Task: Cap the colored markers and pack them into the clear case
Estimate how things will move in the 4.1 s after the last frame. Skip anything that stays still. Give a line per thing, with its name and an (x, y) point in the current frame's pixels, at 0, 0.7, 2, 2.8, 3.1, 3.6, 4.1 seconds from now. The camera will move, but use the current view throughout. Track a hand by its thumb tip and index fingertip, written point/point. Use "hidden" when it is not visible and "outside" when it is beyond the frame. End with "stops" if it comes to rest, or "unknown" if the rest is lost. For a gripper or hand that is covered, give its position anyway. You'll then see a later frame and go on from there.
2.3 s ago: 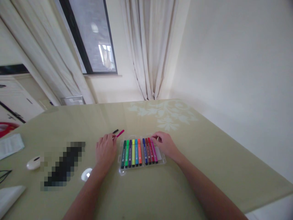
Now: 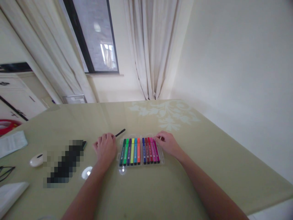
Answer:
magenta marker: (157, 150) (157, 150) (157, 150) (157, 150) (157, 143) hidden hidden
black marker: (116, 136) (159, 141) (159, 152) (160, 148) (159, 141) hidden hidden
clear plastic marker case: (141, 151) (141, 151) (141, 151) (144, 151) (145, 145) (139, 138) (146, 145)
left hand: (113, 137)/(113, 138) (155, 163)/(155, 149) (152, 165)/(162, 157) (126, 135)/(122, 136) (123, 132)/(124, 129) (139, 145)/(139, 134) (146, 152)/(145, 137)
right hand: (154, 137)/(156, 142) (157, 131)/(157, 132) (156, 141)/(158, 145) (161, 130)/(160, 136) (164, 128)/(161, 131) (147, 137)/(140, 142) (146, 142)/(143, 145)

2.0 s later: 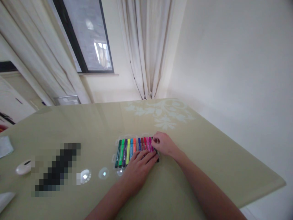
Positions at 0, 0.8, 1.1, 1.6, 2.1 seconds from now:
black marker: (156, 152) (157, 148) (156, 141) hidden hidden
clear plastic marker case: (137, 150) (141, 150) (141, 145) (135, 138) (142, 144)
left hand: (149, 165)/(159, 157) (122, 136)/(118, 137) (119, 133)/(120, 130) (136, 145)/(135, 135) (143, 152)/(142, 137)
right hand: (153, 140)/(155, 144) (157, 129)/(157, 136) (161, 128)/(157, 131) (143, 137)/(137, 142) (142, 142)/(140, 146)

